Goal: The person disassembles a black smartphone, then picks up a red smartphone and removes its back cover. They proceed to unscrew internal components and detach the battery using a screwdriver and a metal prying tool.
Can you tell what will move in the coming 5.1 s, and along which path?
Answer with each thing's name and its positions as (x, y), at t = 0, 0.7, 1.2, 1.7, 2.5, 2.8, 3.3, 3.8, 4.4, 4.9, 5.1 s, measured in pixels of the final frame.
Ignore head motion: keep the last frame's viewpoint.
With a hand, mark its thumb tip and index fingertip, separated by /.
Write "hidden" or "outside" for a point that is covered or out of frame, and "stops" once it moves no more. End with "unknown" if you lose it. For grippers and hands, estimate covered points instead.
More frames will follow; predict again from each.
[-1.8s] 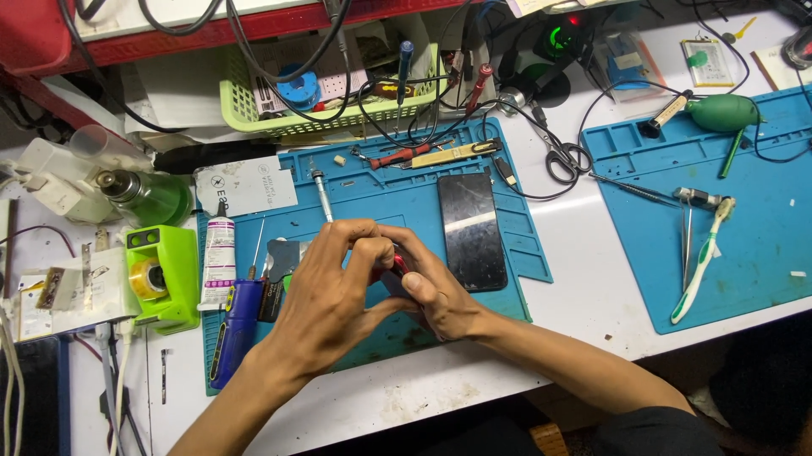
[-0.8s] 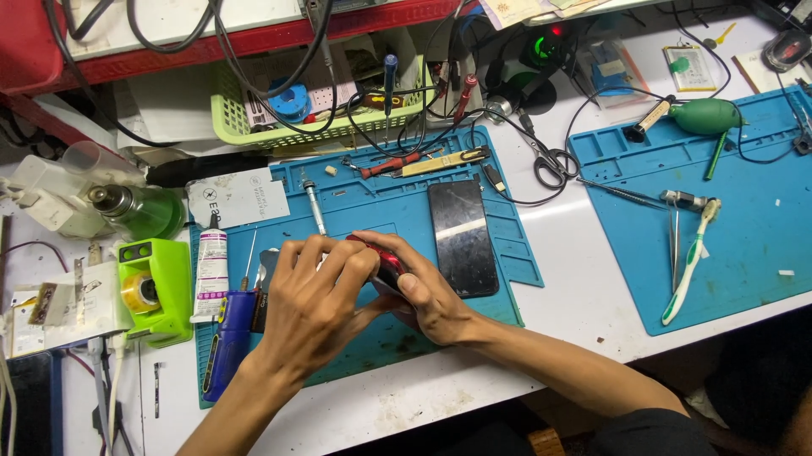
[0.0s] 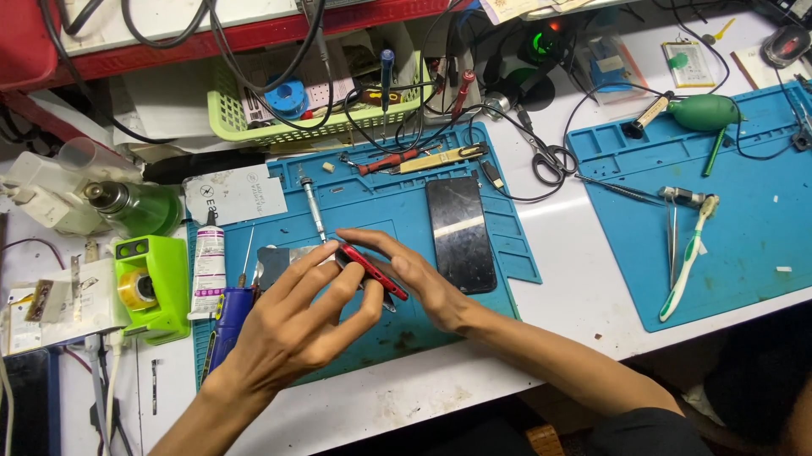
red smartphone: (374, 272) (385, 271) (387, 264) (381, 273) (375, 282) (371, 288) (385, 277) (385, 267) (395, 286) stops
phone back cover, red outside and grey inside: (370, 275) (372, 266) (375, 265) (366, 273) (358, 280) (344, 284) (331, 282) (324, 282) (344, 305) (334, 299) (334, 299)
left hand: (365, 282)/(372, 288) (378, 358)/(402, 321) (372, 336)/(379, 333) (367, 298)/(356, 263) (363, 282)/(358, 251) (358, 263)/(351, 275) (343, 261)/(334, 278) (334, 261)/(332, 268) (327, 269)/(297, 220) (326, 270)/(308, 239) (323, 273)/(309, 241)
right hand: (394, 260)/(340, 231) (385, 282)/(359, 204) (385, 288)/(380, 195) (373, 313)/(380, 196) (363, 316)/(368, 213) (358, 335)/(361, 214) (369, 278)/(353, 223) (372, 267)/(367, 234) (388, 263)/(384, 224) (391, 271)/(388, 223) (388, 270)/(385, 227)

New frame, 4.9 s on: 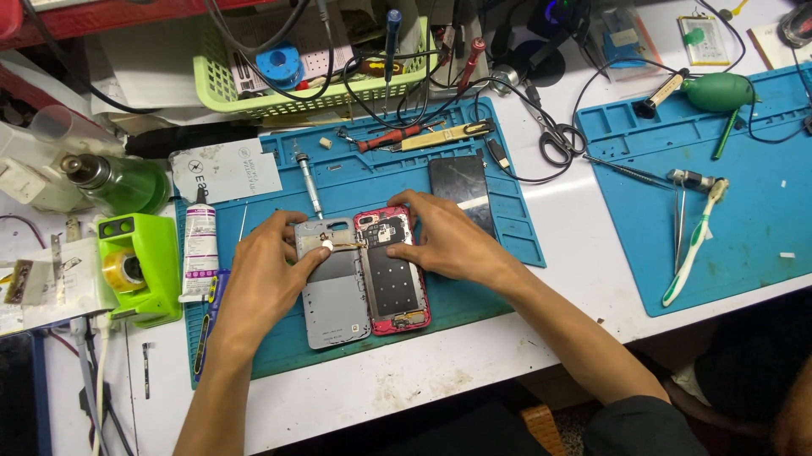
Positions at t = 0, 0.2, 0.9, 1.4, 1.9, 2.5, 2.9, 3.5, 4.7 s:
silver precision screwdriver: (310, 186) (310, 186) (310, 186) (309, 167) (347, 195) (332, 209) (313, 224) (315, 237) (308, 253)
left hand: (324, 252)/(305, 220) (322, 256)/(306, 222) (285, 228)/(282, 206) (310, 154)/(305, 159) (344, 192)/(346, 185) (333, 214)/(330, 205) (318, 232)/(315, 220) (316, 243)/(311, 241) (298, 269)/(287, 260)
right hand: (392, 254)/(390, 204) (389, 253)/(386, 208) (376, 301)/(376, 285) (374, 306)/(367, 290) (378, 305)/(367, 290) (380, 305)/(368, 289) (379, 304)/(368, 288) (379, 303)/(369, 287) (384, 310)/(364, 276)

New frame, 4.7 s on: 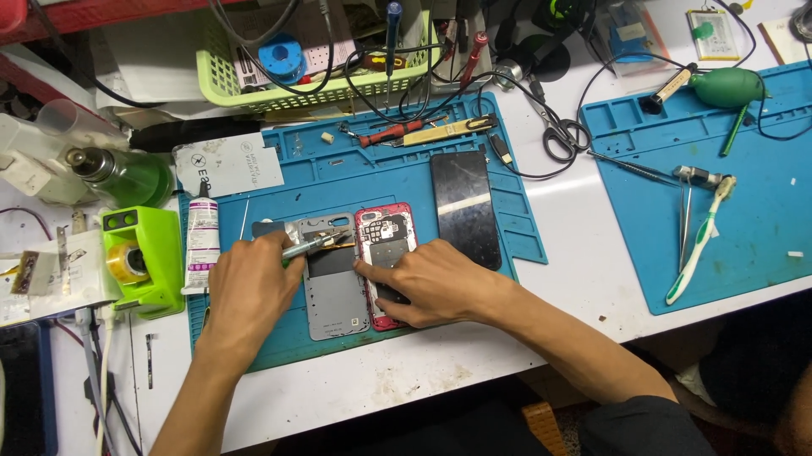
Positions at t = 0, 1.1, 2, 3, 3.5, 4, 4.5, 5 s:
red smartphone: (388, 263) (388, 263) (397, 265) (381, 270) (386, 244) stops
silver precision screwdriver: (308, 246) (350, 216) (358, 260) (318, 265) (348, 229) (348, 227) (356, 230) (362, 231)
left hand: (299, 262)/(288, 253) (331, 207)/(331, 209) (344, 270)/(332, 275) (300, 274)/(306, 300) (332, 236)/(342, 228) (336, 238)/(331, 223) (346, 235)/(338, 233) (349, 238)/(345, 225)
right hand: (383, 304)/(364, 269) (411, 280)/(391, 232) (411, 302)/(382, 188) (389, 261)/(373, 234) (398, 223)/(386, 185) (395, 230)/(377, 196) stops

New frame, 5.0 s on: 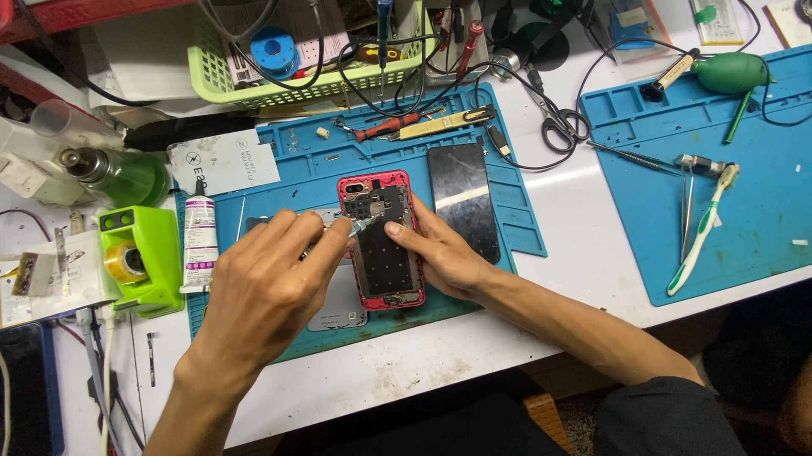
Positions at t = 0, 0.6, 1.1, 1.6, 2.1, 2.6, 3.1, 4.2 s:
silver precision screwdriver: (357, 228) (367, 231) (361, 229) (354, 227) (348, 225) (351, 225) (350, 239) (338, 244)
left hand: (344, 235)/(340, 222) (339, 250)/(369, 227) (317, 261)/(361, 232) (325, 247)/(352, 234) (369, 238)/(344, 236) (353, 242)/(320, 244) (326, 252)/(323, 245) (339, 261)/(328, 243)
right hand: (391, 226)/(376, 189) (381, 256)/(368, 192) (379, 257)/(367, 195) (382, 254)/(371, 193) (382, 255)/(369, 196) (387, 254)/(375, 195) (399, 220)/(377, 188) (395, 225)/(381, 186)

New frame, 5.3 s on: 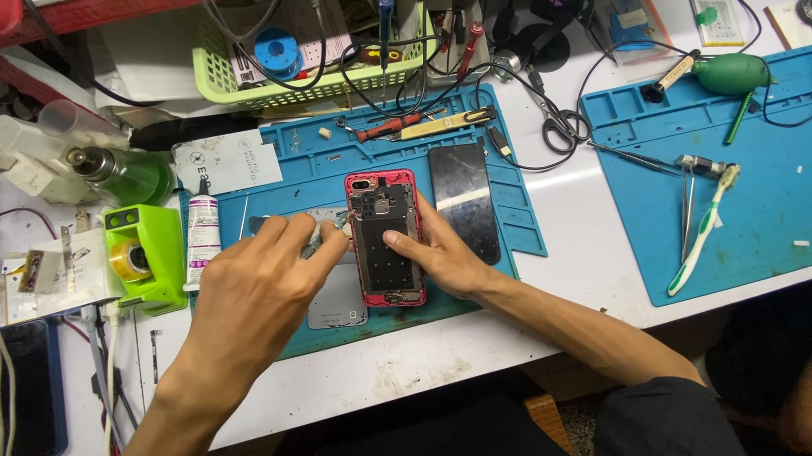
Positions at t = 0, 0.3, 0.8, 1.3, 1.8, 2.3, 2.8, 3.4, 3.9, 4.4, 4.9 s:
silver precision screwdriver: (320, 237) (343, 227) (333, 222) (320, 228) (325, 231) (330, 235) (328, 226) (331, 214) (334, 213) (349, 218) hidden
left hand: (286, 241)/(322, 238) (346, 237)/(314, 256) (287, 253)/(332, 218) (290, 245)/(314, 222) (319, 238)/(307, 239) (278, 262)/(300, 241) (319, 244)/(300, 240) (325, 224)/(306, 223) (333, 226)/(308, 225) (349, 230)/(319, 244) (311, 229)/(329, 222)
right hand: (387, 235)/(380, 189) (385, 239)/(373, 194) (389, 233)/(379, 188) (387, 237)/(377, 191) (384, 239)/(375, 195) (385, 237)/(372, 192) stops

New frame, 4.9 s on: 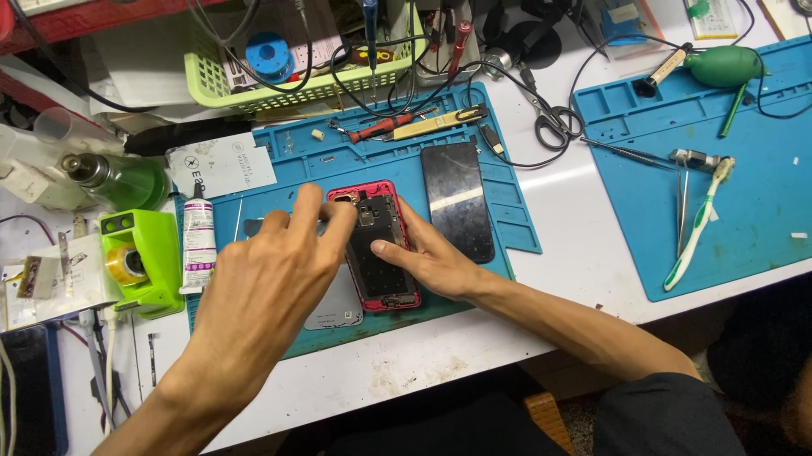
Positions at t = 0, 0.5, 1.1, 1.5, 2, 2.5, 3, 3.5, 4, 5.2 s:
silver precision screwdriver: hidden hidden (336, 218) (327, 221) (346, 246) (341, 241) (364, 233) (361, 237) hidden hidden
left hand: (301, 229)/(319, 222) (279, 234)/(326, 187) (297, 236)/(315, 211) (317, 238)/(294, 233) (330, 259)/(318, 251) (337, 251)/(317, 247) (352, 248)/(339, 244) (328, 252)/(350, 237) (349, 234)/(355, 260) (349, 240)/(367, 238)
right hand: (374, 244)/(360, 196) (373, 243)/(361, 196) (374, 242)/(362, 194) (376, 238)/(361, 200) (383, 224)/(370, 191) (384, 237)/(367, 196) (376, 254)/(365, 196) (375, 254)/(361, 197) (370, 254)/(355, 207) (374, 247)/(358, 204)

